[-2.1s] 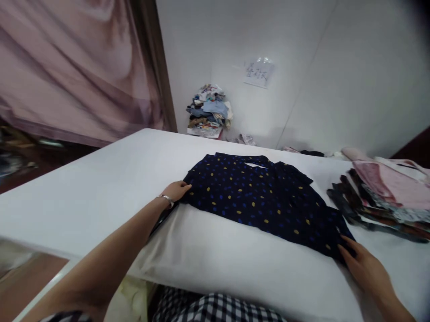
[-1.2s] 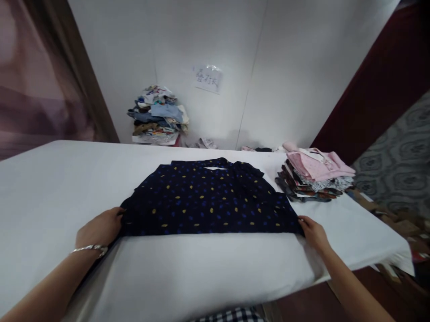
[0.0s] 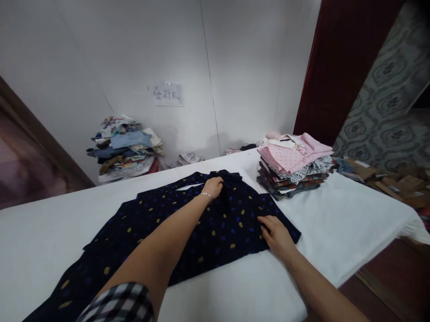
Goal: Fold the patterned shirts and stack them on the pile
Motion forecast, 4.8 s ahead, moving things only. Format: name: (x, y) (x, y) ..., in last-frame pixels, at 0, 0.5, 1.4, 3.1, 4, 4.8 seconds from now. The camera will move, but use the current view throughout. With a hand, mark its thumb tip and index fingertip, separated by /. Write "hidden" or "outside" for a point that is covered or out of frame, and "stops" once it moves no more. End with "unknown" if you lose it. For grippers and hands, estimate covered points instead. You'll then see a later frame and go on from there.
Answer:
navy shirt with blue and yellow spots: (198, 228) (195, 234) (185, 232) (182, 235) (187, 239) (187, 242)
left hand: (222, 184)/(224, 184) (202, 184)/(205, 184) (109, 275)/(120, 271) (119, 286)/(124, 267) (143, 264)/(147, 244) (144, 266)/(145, 245)
right hand: (263, 226)/(255, 220) (263, 226)/(256, 218) (268, 221)/(268, 208) (258, 231)/(256, 218) (243, 184)/(246, 184) (203, 180)/(205, 181)

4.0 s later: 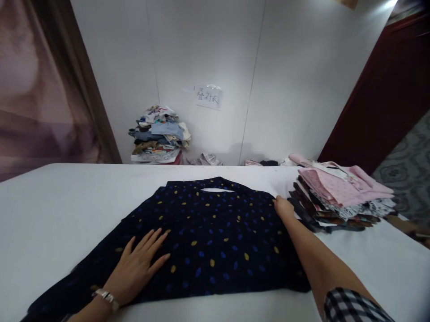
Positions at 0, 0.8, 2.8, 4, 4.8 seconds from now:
navy shirt with blue and yellow spots: (205, 241) (201, 244) (211, 239) (206, 250) (196, 262)
left hand: (165, 255)/(171, 235) (168, 259)/(170, 235) (170, 191)/(172, 189) (140, 248)/(147, 247) (176, 220)/(195, 221)
right hand: (272, 200)/(273, 201) (229, 185)/(230, 185) (305, 174)/(307, 168) (349, 296)/(347, 273) (223, 244)/(219, 248)

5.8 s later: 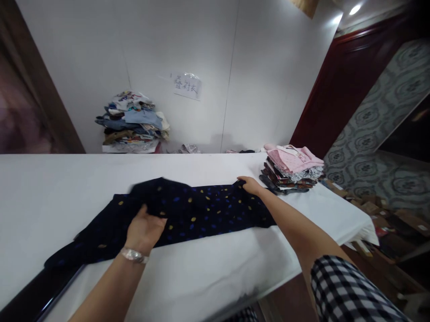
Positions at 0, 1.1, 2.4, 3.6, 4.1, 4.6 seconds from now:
navy shirt with blue and yellow spots: (188, 213) (191, 211) (190, 215) (184, 218) (188, 217) (200, 215)
left hand: (155, 204)/(171, 194) (136, 205)/(144, 196) (155, 211)/(150, 206) (150, 211)/(145, 210) (149, 211)/(143, 207) (148, 214)/(142, 208)
right hand: (244, 188)/(234, 180) (246, 183)/(245, 184) (249, 181)/(247, 180) (249, 186)/(244, 180) (255, 186)/(253, 184) (232, 193)/(230, 187)

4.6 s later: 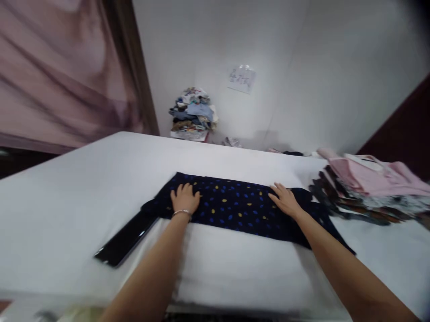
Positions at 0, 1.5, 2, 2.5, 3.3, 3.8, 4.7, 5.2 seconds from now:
navy shirt with blue and yellow spots: (235, 206) hidden (268, 211) (269, 213) (237, 208) (238, 208) (240, 211) (244, 213)
right hand: (272, 195)/(270, 187) (271, 200)/(267, 198) (272, 200)/(266, 197) (274, 199)/(268, 195) (294, 195)/(291, 190) (281, 191)/(280, 185) (253, 200)/(253, 192) (217, 208)/(220, 194)

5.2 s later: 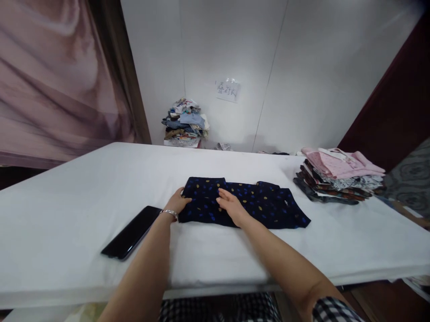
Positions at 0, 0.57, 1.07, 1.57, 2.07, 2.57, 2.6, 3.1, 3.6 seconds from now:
navy shirt with blue and yellow spots: (239, 204) (265, 205) (260, 202) (256, 203) (259, 202) stops
left hand: (192, 199)/(187, 187) (230, 177)/(222, 165) (229, 191)/(223, 188) (232, 194)/(225, 188) (233, 196)/(228, 190) (236, 198)/(230, 192) (237, 198)/(230, 192) (236, 194)/(231, 190) (254, 185)/(251, 179)
right hand: (215, 200)/(216, 189) (248, 183)/(237, 182) (255, 187)/(252, 181) unknown

